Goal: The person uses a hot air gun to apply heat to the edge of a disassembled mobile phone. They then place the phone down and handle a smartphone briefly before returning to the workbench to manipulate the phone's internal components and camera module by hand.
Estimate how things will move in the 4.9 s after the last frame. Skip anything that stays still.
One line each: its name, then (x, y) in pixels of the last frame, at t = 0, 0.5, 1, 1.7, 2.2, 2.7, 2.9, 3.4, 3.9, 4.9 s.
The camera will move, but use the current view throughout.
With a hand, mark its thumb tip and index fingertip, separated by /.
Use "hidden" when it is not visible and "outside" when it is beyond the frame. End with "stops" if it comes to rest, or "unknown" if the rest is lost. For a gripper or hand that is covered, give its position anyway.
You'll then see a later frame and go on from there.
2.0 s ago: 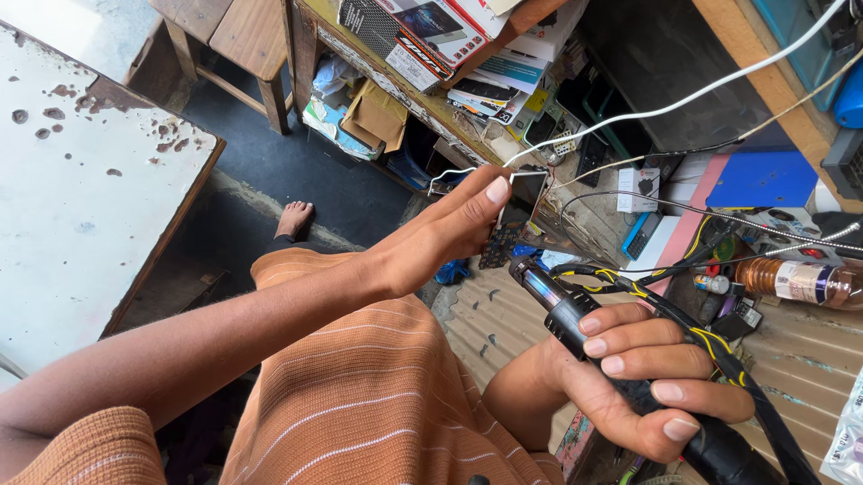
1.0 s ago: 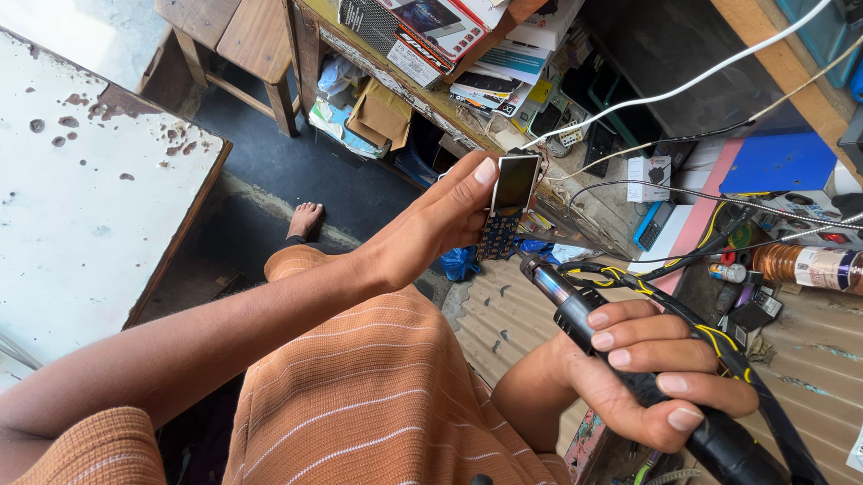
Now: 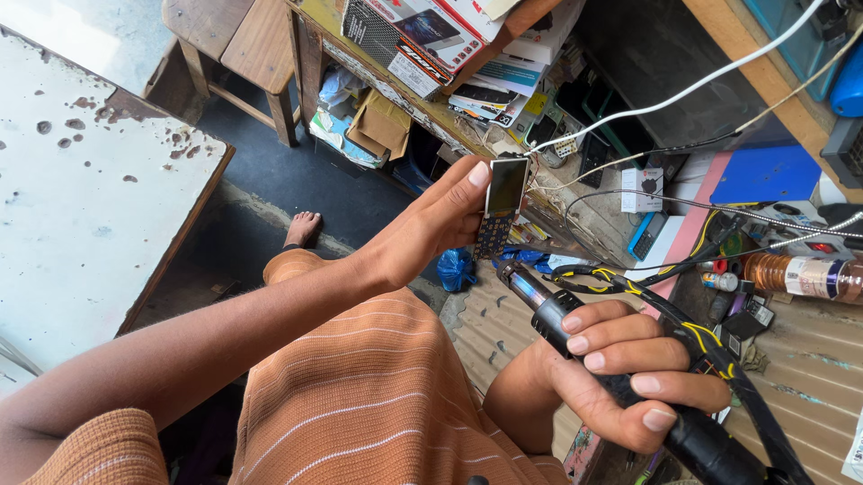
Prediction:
disassembled keypad phone: (502, 207) (505, 220) (510, 220) (505, 206) (508, 217) (509, 230) (508, 229) (506, 224) (503, 207) (509, 222)
black hot air gun: (620, 377) (639, 369) (631, 372) (622, 383) (629, 382) (634, 379) (643, 377) (646, 376) (629, 379) (638, 367)
left hand: (478, 167)/(511, 168) (484, 179)/(516, 189) (490, 186)/(517, 188) (478, 167)/(513, 170) (478, 180)/(504, 174) (486, 196)/(516, 193) (482, 192)/(514, 192) (485, 187)/(515, 201) (475, 167)/(510, 174) (493, 189)/(522, 198)
right hand: (673, 411)/(660, 374) (697, 404)/(686, 367) (687, 411)/(671, 369) (679, 424)/(662, 386) (693, 429)/(675, 384) (699, 428)/(684, 385) (707, 426)/(694, 385) (706, 420)/(694, 381) (681, 418)/(668, 381) (706, 413)/(691, 372)

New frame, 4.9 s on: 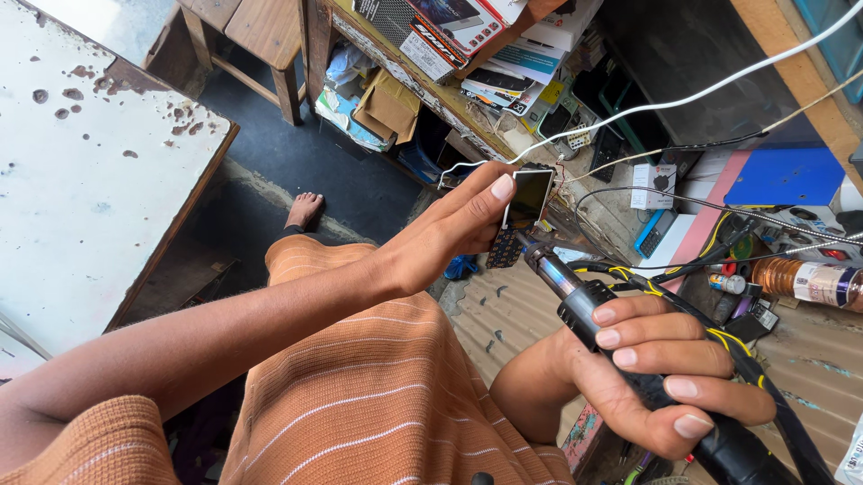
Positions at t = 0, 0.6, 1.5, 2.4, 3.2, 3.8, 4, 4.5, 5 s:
disassembled keypad phone: (519, 216) (517, 210) (511, 198) (507, 203) (506, 206) (504, 212) (505, 219) (508, 217) (511, 215)
black hot air gun: (645, 370) (630, 376) (636, 376) (627, 367) (631, 368) (629, 371) (615, 380) (610, 388) (621, 384)
left hand: (505, 181)/(533, 191) (492, 171)/(528, 172) (477, 156)/(520, 145) (483, 167)/(521, 157) (480, 167)/(517, 165) (483, 174)/(516, 168) (488, 181)/(521, 174) stops
right hand: (712, 422)/(698, 379) (686, 427)/(676, 384) (691, 421)/(681, 381) (680, 408)/(671, 367) (682, 403)/(679, 368) (680, 408)/(672, 371) (661, 421)/(656, 384) (656, 428)/(648, 388) (664, 420)/(660, 384)

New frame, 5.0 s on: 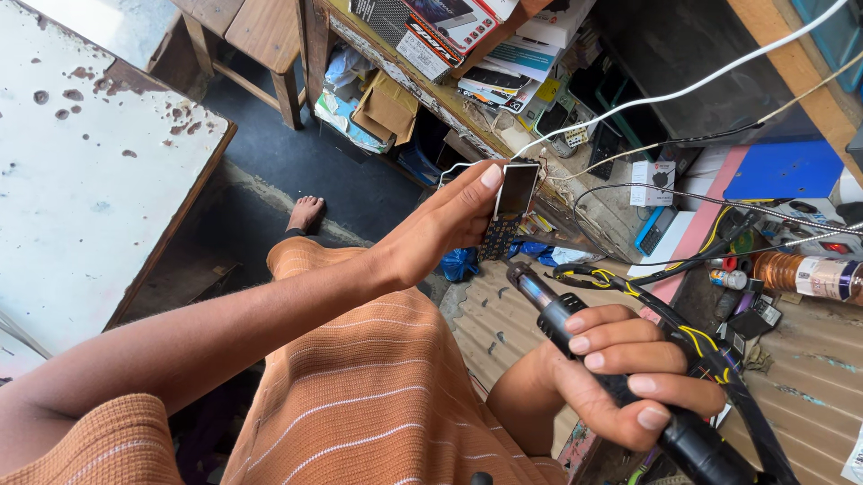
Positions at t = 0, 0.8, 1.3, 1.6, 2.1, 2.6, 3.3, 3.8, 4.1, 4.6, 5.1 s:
black hot air gun: (620, 377) (630, 360) (621, 373) (618, 375) (630, 365) (645, 358) (640, 361) (625, 377) (618, 379) (646, 363) (629, 366)
right hand: (664, 412)/(659, 377) (684, 396)/(674, 357) (669, 409)/(661, 372) (664, 412)/(656, 375) (690, 408)/(678, 366) (702, 394)/(691, 356) (695, 395)/(685, 359) (674, 414)/(666, 378) (667, 418)/(658, 381) (702, 398)/(692, 361) (688, 407)/(678, 368)

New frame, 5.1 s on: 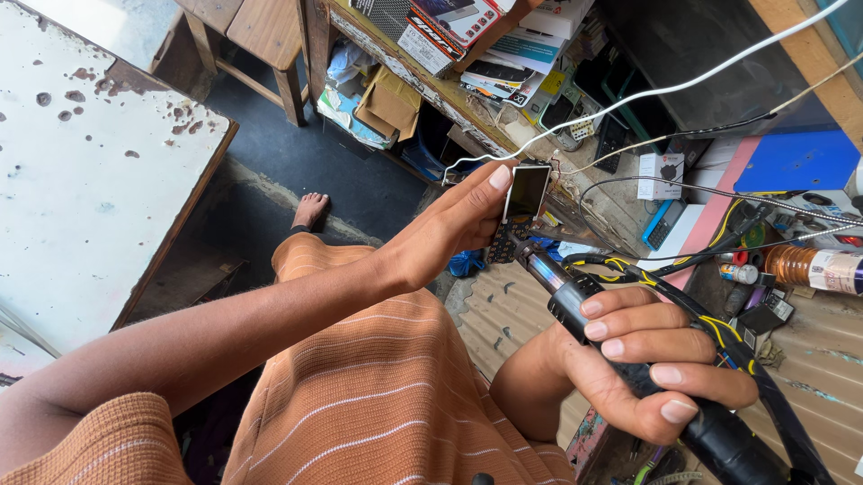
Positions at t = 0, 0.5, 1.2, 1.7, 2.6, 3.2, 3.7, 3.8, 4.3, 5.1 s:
disassembled keypad phone: (520, 213) (515, 201) (508, 197) (510, 203) (512, 207) (507, 199) (508, 202) (510, 203) (511, 206) (509, 195)
black hot air gun: (636, 364) (622, 366) (622, 369) (644, 363) (634, 361) (616, 363) (621, 364) (625, 363) (640, 355) (632, 353)
left hand: (495, 172)/(531, 165) (493, 162)/(531, 164) (485, 154)/(528, 157) (481, 161)/(523, 159) (485, 168)/(520, 160) (481, 159)/(517, 150) (482, 162)/(518, 153) (488, 162)/(528, 162) (492, 161)/(533, 172) (483, 152)/(525, 150)
right hand: (697, 406)/(686, 365) (676, 406)/(666, 369) (670, 407)/(664, 370) (701, 402)/(689, 363) (695, 405)/(683, 363) (662, 398)/(656, 361) (670, 402)/(664, 364) (678, 403)/(669, 363) (698, 394)/(689, 355) (683, 386)/(675, 351)

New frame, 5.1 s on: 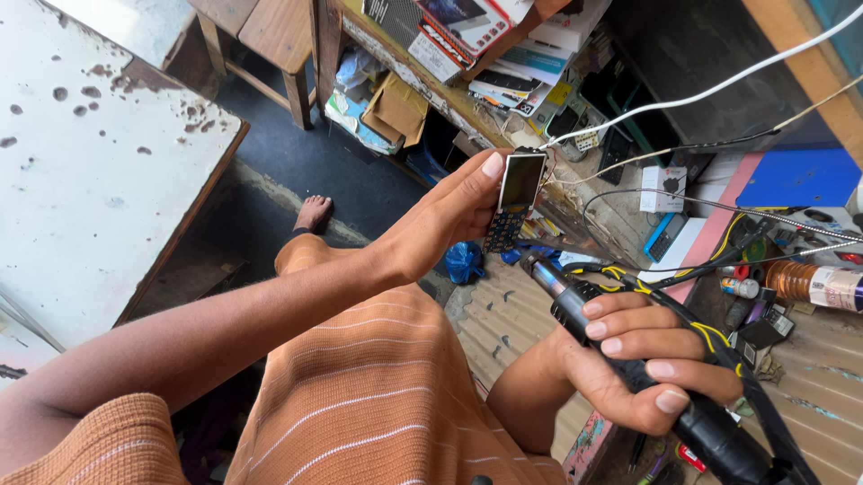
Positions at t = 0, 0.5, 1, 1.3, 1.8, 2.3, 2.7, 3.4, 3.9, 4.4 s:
disassembled keypad phone: (515, 202) (515, 203) (518, 211) (523, 214) (520, 204) (513, 201) (501, 196) (498, 198) (502, 202) (505, 196)
black hot air gun: (634, 362) (619, 376) (652, 360) (642, 356) (622, 361) (639, 351) (616, 348) (604, 352) (625, 345) (628, 344)
left hand: (491, 159)/(531, 158) (492, 159)/(531, 164) (495, 167)/(529, 164) (502, 170)/(535, 165) (502, 164)/(537, 157) (487, 163)/(525, 152) (476, 162)/(511, 149) (474, 162)/(511, 153) (477, 164)/(513, 153) (477, 155)/(515, 148)
right hand: (685, 397)/(677, 361) (664, 408)/(658, 376) (706, 397)/(696, 360) (698, 393)/(688, 355) (668, 392)/(664, 357) (694, 385)/(685, 353) (665, 379)/(661, 350) (645, 380)/(644, 349) (673, 378)/(664, 346) (680, 378)/(675, 344)

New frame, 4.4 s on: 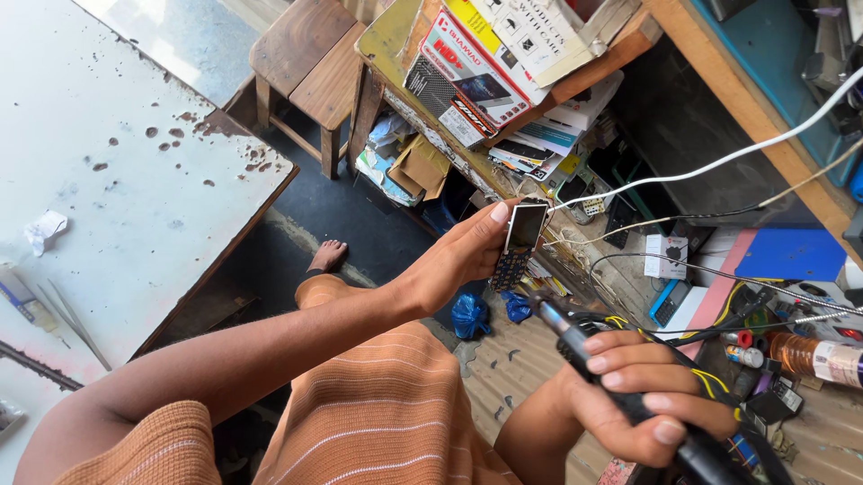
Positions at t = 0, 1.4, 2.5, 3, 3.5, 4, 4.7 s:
disassembled keypad phone: (519, 247) (527, 246) (524, 255) (521, 256) (517, 264) (514, 267) (511, 258)
black hot air gun: (632, 392) (652, 374) (625, 386) (610, 402) (631, 392) (623, 398) (607, 409)
left hand: (496, 208)/(529, 205) (504, 202)/(543, 201) (502, 214)/(542, 213) (501, 213)/(538, 217) (499, 221)/(537, 230) (497, 224)/(533, 233) (497, 214)/(528, 222)
right hand: (684, 428)/(678, 395) (709, 406)/(695, 372) (673, 418)/(667, 385) (651, 428)/(648, 400) (676, 419)/(672, 393) (665, 428)/(661, 400) (642, 430)/(637, 402)

